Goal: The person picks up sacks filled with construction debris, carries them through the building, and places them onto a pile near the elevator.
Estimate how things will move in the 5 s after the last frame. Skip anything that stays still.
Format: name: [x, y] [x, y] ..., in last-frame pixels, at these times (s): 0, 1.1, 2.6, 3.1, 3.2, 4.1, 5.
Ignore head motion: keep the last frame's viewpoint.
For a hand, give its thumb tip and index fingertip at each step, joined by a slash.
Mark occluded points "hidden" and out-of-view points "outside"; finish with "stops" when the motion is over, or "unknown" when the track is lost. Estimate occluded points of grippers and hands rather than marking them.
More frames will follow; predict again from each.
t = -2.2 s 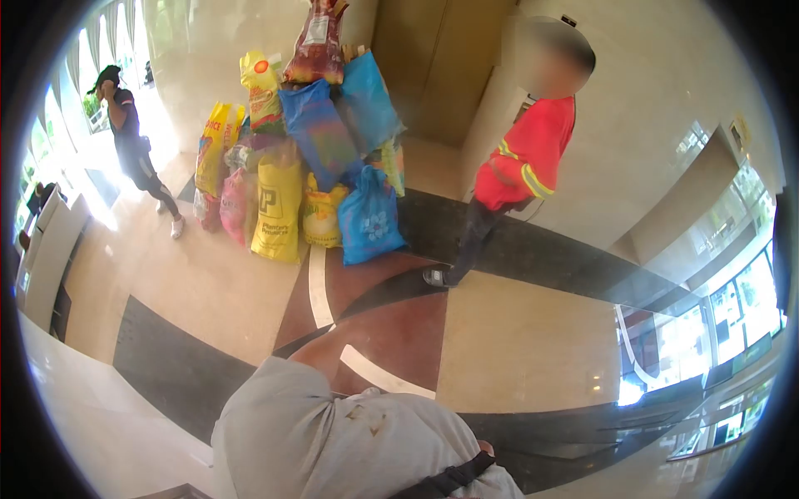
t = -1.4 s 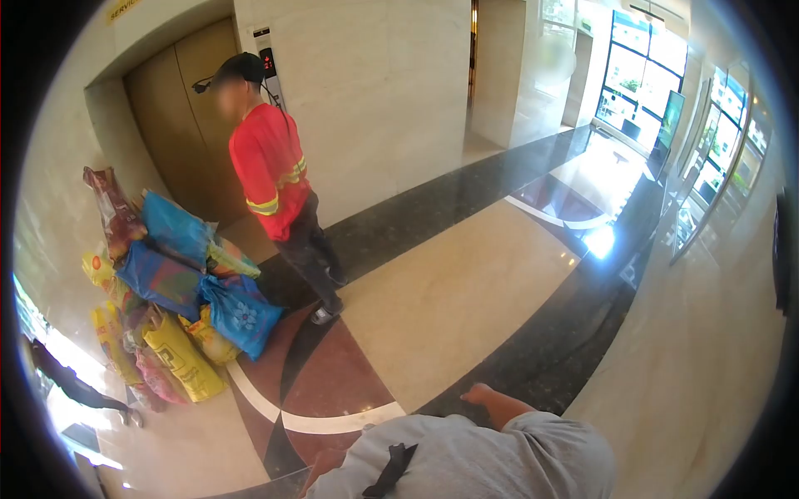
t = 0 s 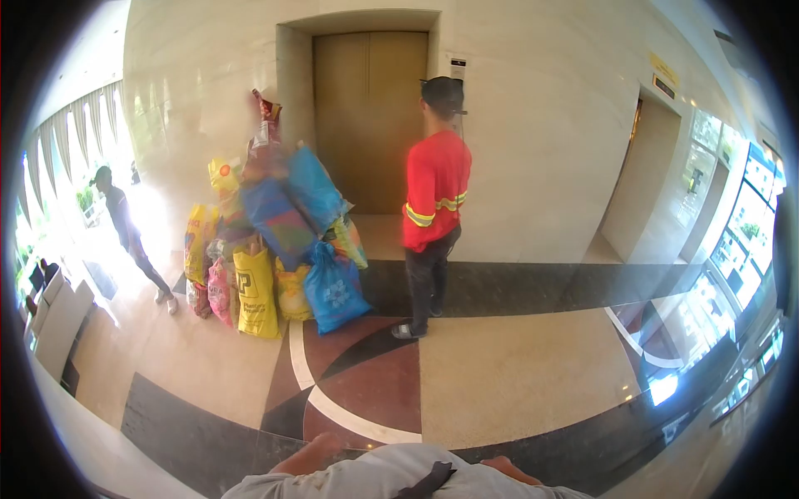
left hand: [342, 450]/[341, 448] [303, 460]/[301, 456] [406, 453]/[404, 451] [388, 475]/[386, 471] [382, 475]/[380, 471] [382, 486]/[371, 489] [309, 495]/[302, 497]
right hand: [480, 464]/[488, 467] [436, 488]/[444, 494] [513, 461]/[519, 464] [522, 450]/[530, 453] [523, 452]/[532, 456] [507, 450]/[516, 450] [425, 440]/[434, 441]

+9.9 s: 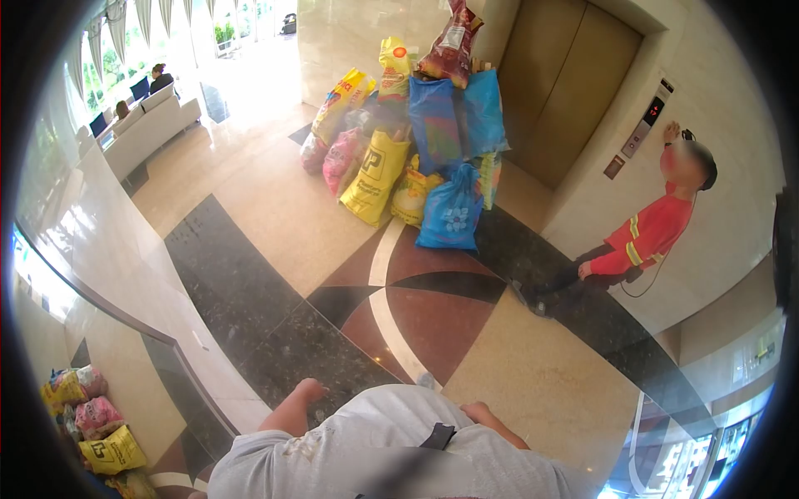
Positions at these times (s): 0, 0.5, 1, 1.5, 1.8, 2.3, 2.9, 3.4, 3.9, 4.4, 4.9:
left hand: [327, 392]/[317, 393] [328, 392]/[318, 395] [326, 392]/[316, 394] [325, 391]/[314, 391] [326, 394]/[316, 394] [326, 392]/[316, 393] [327, 391]/[317, 391] [379, 393]/[374, 388] [461, 394]/[455, 390] [467, 408]/[460, 405] [443, 425]/[436, 421]
right hand: [461, 408]/[470, 410] [458, 407]/[467, 411] [460, 407]/[468, 411] [463, 406]/[471, 411] [460, 408]/[465, 412] [456, 409]/[464, 412] [461, 404]/[468, 408] [510, 422]/[513, 426] [536, 456]/[536, 460] [544, 447]/[544, 451] [539, 440]/[540, 444]

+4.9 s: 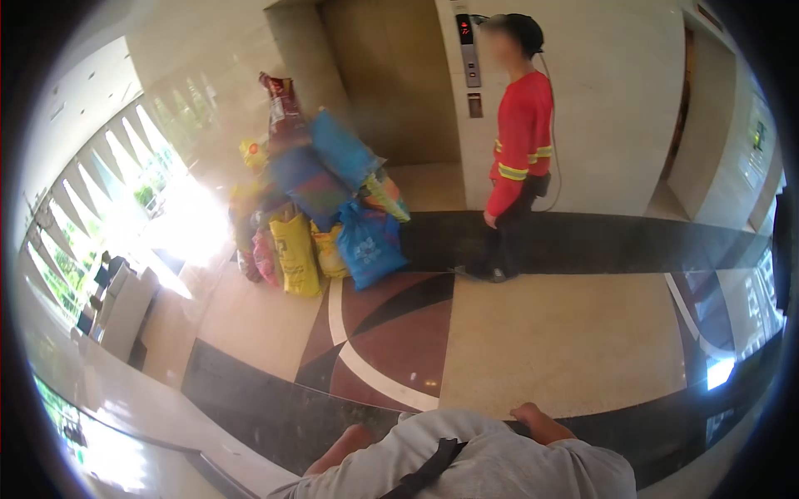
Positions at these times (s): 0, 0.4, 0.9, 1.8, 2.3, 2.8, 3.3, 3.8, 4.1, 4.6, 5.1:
left hand: [376, 438]/[373, 436] [374, 437]/[373, 434] [370, 445]/[364, 447] [364, 448]/[359, 456] [368, 453]/[363, 454] [372, 453]/[366, 455] [370, 449]/[363, 452] [368, 444]/[363, 449] [369, 448]/[363, 453] stops
right hand: [510, 415]/[519, 417] [508, 412]/[516, 413] [497, 414]/[504, 412] [488, 408]/[497, 407] [485, 410]/[495, 408] [493, 411]/[504, 410] [492, 410]/[501, 411] stops

